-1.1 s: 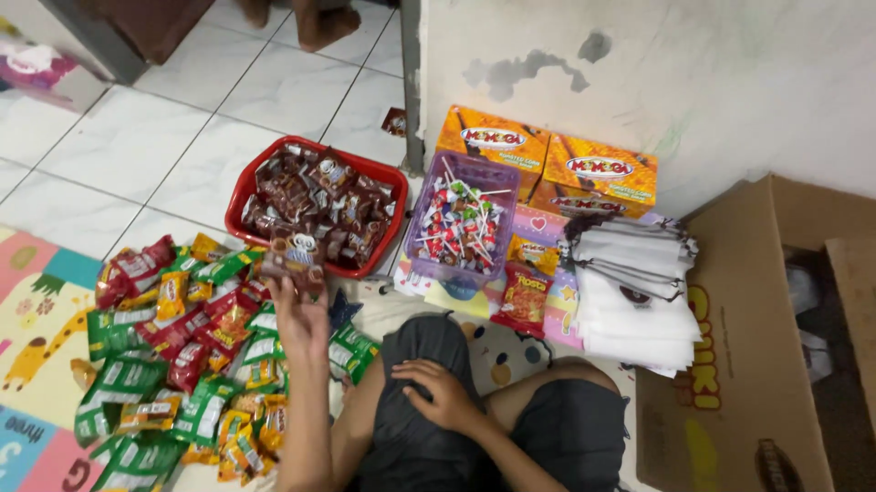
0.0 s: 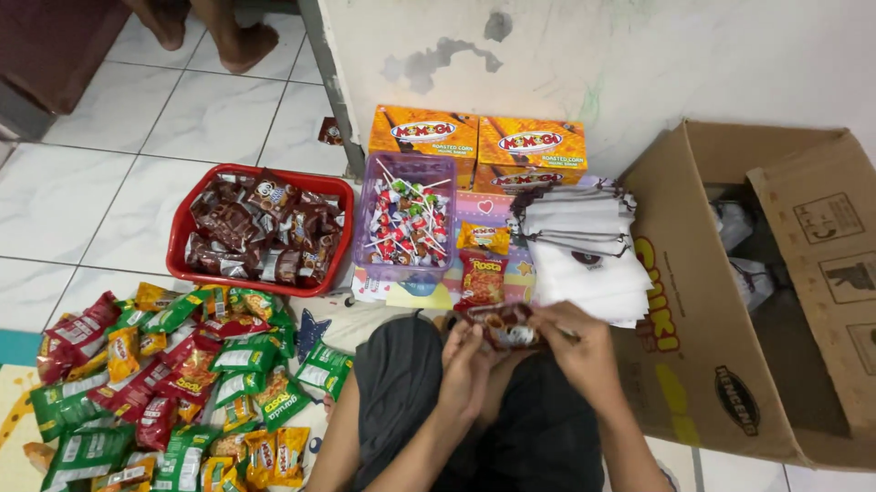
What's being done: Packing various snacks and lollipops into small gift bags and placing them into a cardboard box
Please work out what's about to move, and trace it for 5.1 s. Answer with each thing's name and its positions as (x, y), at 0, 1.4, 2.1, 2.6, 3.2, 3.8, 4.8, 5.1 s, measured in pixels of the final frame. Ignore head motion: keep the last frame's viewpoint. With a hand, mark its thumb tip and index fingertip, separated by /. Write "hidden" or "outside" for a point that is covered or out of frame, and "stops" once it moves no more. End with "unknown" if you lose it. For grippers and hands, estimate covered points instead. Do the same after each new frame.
brown Hello Panda snack packet: (504, 327) (485, 198) stops
white drawstring gift bag with bear print: (589, 276) (589, 276) (582, 270) (583, 266) (541, 382) (516, 424) (432, 363) (457, 369)
red Rosta snack packet: (482, 280) (482, 280) (482, 280) (482, 280) (482, 280) (482, 280) (488, 292) (554, 368)
left hand: (479, 333)/(477, 322) (365, 339)/(382, 322) (365, 339)/(383, 322) (415, 367)/(429, 382) (525, 412)/(527, 394) (494, 441)/(491, 433) (458, 409)/(465, 375) (471, 394)/(480, 363)
right hand: (535, 319)/(526, 318) (570, 240)/(577, 221) (578, 246)/(578, 237) (636, 243)/(631, 242) (529, 429)/(524, 420) (535, 466)/(527, 448) (484, 312)/(503, 261) (546, 386)/(563, 355)

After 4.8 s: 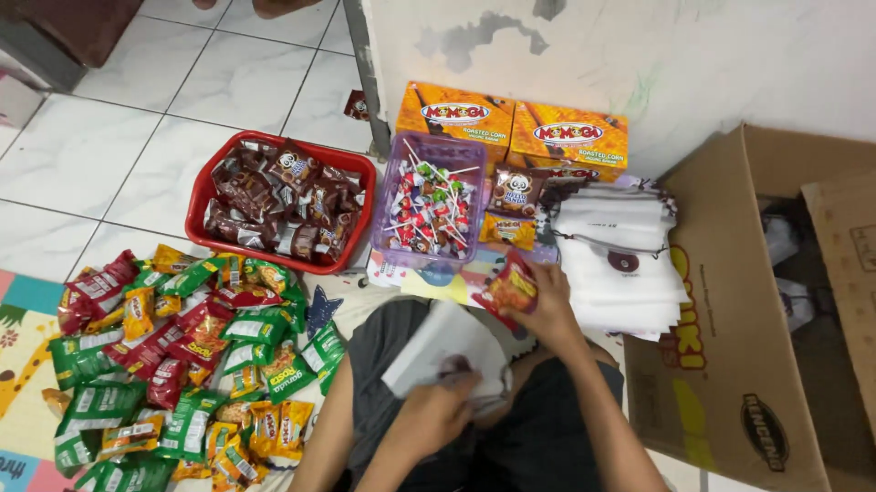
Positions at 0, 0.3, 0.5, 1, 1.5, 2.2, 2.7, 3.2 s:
white drawstring gift bag with bear print: (445, 358) (469, 365) (470, 364) (531, 391) (506, 371) (527, 377) (519, 365) (544, 353)
red Rosta snack packet: (509, 290) (570, 376) (548, 412) (561, 414) (556, 414) (566, 437) (570, 406) (554, 383)
left hand: (467, 407)/(478, 374) (482, 393)/(493, 362) (498, 397)/(507, 362) (522, 429)/(534, 376) (530, 426)/(545, 383) (543, 420)/(560, 388) (573, 428)/(593, 391) (603, 459)/(629, 439)
right hand: (503, 311)/(529, 260) (561, 394)/(581, 363) (580, 437)/(561, 399) (581, 445)/(585, 422) (549, 438)/(560, 416) (567, 452)/(570, 426) (570, 432)/(569, 413) (583, 439)/(574, 418)

